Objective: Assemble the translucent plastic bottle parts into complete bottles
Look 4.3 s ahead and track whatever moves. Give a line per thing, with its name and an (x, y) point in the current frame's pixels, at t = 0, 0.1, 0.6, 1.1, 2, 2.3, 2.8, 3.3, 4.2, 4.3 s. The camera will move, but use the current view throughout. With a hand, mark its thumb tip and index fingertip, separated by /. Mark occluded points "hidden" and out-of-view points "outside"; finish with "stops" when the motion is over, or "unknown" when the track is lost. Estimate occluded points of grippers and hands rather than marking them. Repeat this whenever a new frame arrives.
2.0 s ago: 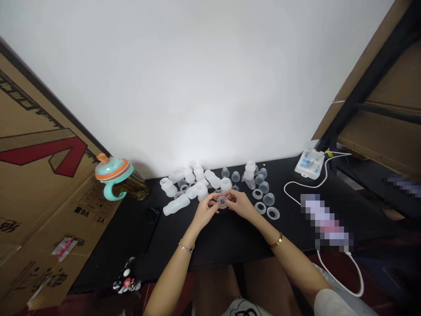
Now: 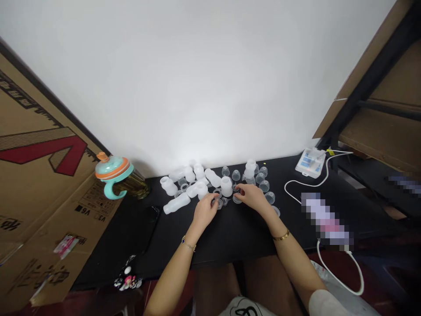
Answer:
translucent screw collar with nipple: (218, 204) (218, 204) (217, 203) (216, 203) (219, 206) (219, 204) (218, 200) (217, 199) (205, 192) (206, 192)
clear dome cap: (237, 198) (237, 199) (236, 198) (236, 190) (222, 201) (222, 200) (219, 195) (219, 195) (202, 189) (203, 189)
frosted plastic bottle body: (226, 186) (226, 186) (226, 186) (226, 186) (226, 186) (226, 186) (227, 186) (227, 186) (221, 199) (221, 199)
left hand: (216, 200)/(220, 195) (217, 200)/(220, 195) (219, 200)/(220, 196) (219, 199)/(220, 195) (229, 206)/(226, 197) (227, 203)/(223, 195) (223, 199)/(220, 191) (224, 199)/(220, 191) (204, 190)/(205, 185) (205, 190)/(205, 185)
right hand: (236, 194)/(235, 191) (237, 195)/(235, 192) (237, 194)/(237, 196) (237, 185)/(238, 188) (223, 197)/(225, 198) (231, 186)/(233, 180) (227, 192)/(230, 175) (225, 191)/(227, 181) (218, 204)/(218, 194) (218, 205)/(218, 195)

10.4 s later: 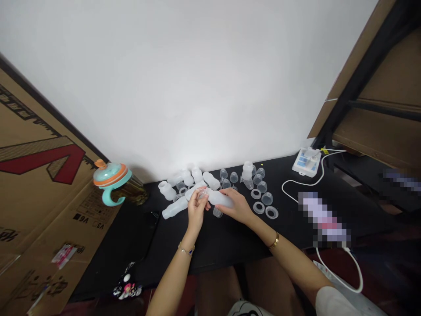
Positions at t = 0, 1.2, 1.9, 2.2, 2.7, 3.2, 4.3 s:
right hand: (216, 206)/(218, 193) (216, 206)/(218, 194) (217, 206)/(218, 194) (217, 206)/(218, 193) (219, 201)/(218, 191) (216, 209)/(217, 194) (219, 198)/(216, 195)

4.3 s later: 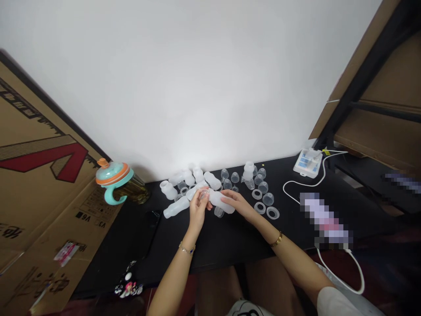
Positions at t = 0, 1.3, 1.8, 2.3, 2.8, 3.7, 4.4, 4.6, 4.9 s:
right hand: (220, 198)/(217, 195) (221, 197)/(217, 195) (223, 193)/(221, 197) (219, 205)/(219, 197) (220, 201)/(220, 197) (220, 205)/(221, 196) (221, 197)/(219, 198) (221, 197)/(218, 198) (219, 208)/(217, 197)

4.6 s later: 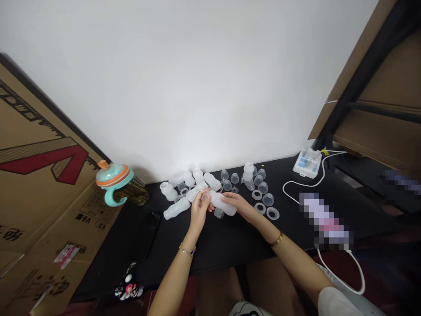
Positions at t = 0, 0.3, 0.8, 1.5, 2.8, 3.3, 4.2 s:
right hand: (221, 198)/(218, 199) (219, 209)/(217, 198) (220, 204)/(219, 197) (221, 200)/(217, 200) (219, 206)/(218, 197) (220, 201)/(220, 198) (222, 197)/(218, 197)

